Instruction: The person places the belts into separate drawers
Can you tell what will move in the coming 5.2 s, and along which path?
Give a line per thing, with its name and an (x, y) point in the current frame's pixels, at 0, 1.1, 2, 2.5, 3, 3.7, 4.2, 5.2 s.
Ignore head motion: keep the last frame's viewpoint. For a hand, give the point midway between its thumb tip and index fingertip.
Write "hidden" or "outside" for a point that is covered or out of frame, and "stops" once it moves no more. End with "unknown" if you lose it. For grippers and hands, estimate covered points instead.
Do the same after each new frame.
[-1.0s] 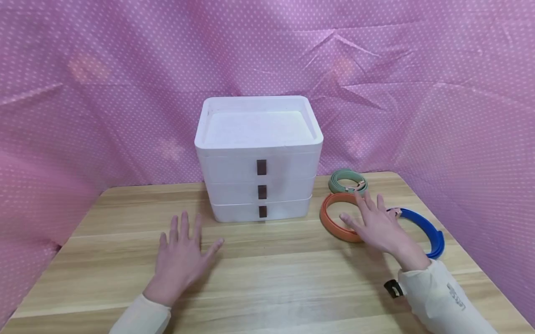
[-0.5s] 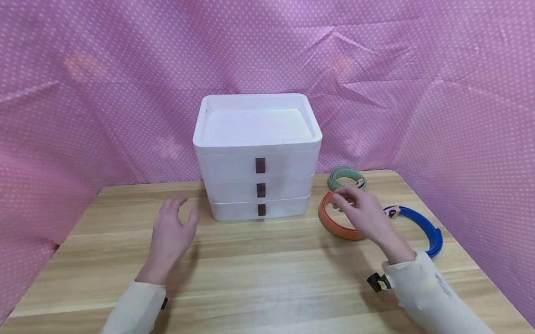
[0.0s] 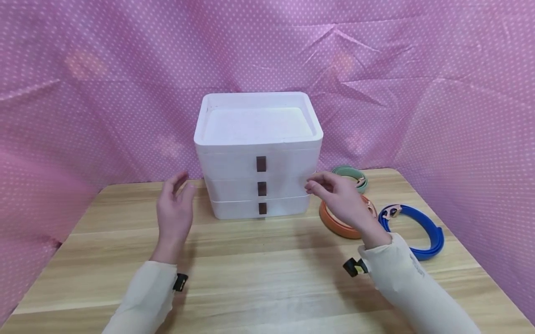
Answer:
white plastic drawer with brown tab: (261, 162) (261, 162) (261, 162) (261, 162) (261, 163) (262, 168) (263, 169) (263, 173)
left hand: (185, 177) (188, 121) (199, 109) (202, 112) stops
right hand: (303, 183) (269, 173) (262, 173) (259, 172) (254, 168) (257, 174) stops

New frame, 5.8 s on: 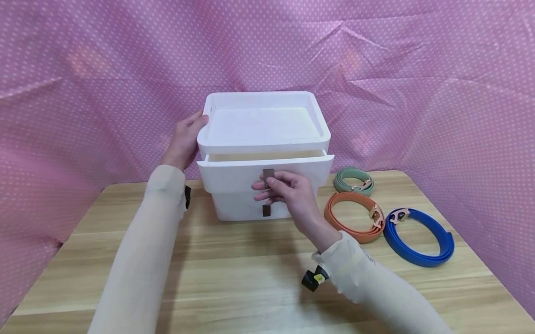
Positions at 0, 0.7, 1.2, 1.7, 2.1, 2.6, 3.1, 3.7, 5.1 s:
white plastic drawer with brown tab: (267, 175) (267, 178) (266, 179) (267, 181) (266, 184) (266, 186) (266, 187) (267, 188) (266, 193)
right hand: (259, 178) (260, 181) (260, 184) (260, 186) (260, 190) (260, 191) (260, 192) (260, 194) (260, 201)

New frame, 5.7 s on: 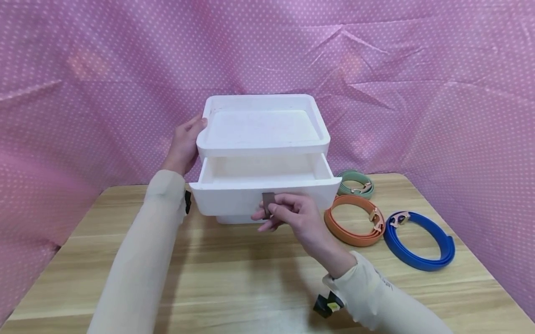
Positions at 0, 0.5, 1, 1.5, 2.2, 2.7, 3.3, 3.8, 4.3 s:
white plastic drawer with brown tab: (266, 198) (266, 200) (266, 203) (266, 204) (265, 207) (266, 209) (267, 210) (267, 213) (267, 215)
right hand: (261, 206) (260, 209) (261, 212) (260, 214) (260, 218) (260, 220) (263, 221) (263, 226) (263, 227)

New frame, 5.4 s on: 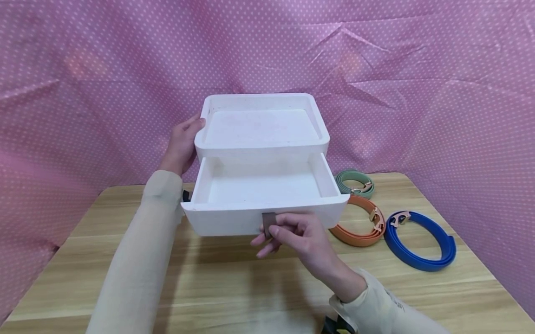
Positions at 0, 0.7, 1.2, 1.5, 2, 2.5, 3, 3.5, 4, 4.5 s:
right hand: (262, 231) (263, 235) (266, 236) (265, 238) (279, 249) (324, 251) (336, 229) (339, 236) (340, 236) (345, 230)

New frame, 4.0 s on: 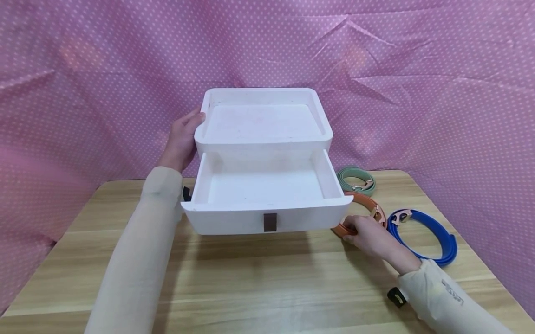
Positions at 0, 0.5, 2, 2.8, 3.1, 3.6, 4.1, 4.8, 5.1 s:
coiled orange belt: (358, 216) (360, 214) (375, 170) (384, 145) (385, 143) (372, 143) (344, 149) (303, 169) (289, 175)
right hand: (338, 234) (344, 228) (371, 185) (378, 166) (378, 164) (372, 166) (347, 175) (312, 194) (302, 201)

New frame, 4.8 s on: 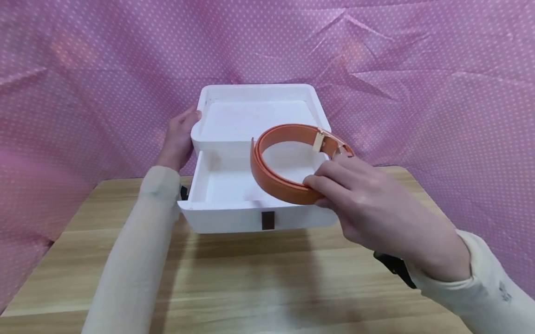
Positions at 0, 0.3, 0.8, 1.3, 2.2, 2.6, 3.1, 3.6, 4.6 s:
coiled orange belt: (303, 164) (292, 174) (281, 179) (279, 177) (279, 170) (275, 169) (274, 172) (274, 173) (277, 176)
right hand: (312, 192) (301, 199) (290, 203) (287, 196) (284, 184) (282, 185) (281, 191) (283, 197) (286, 188)

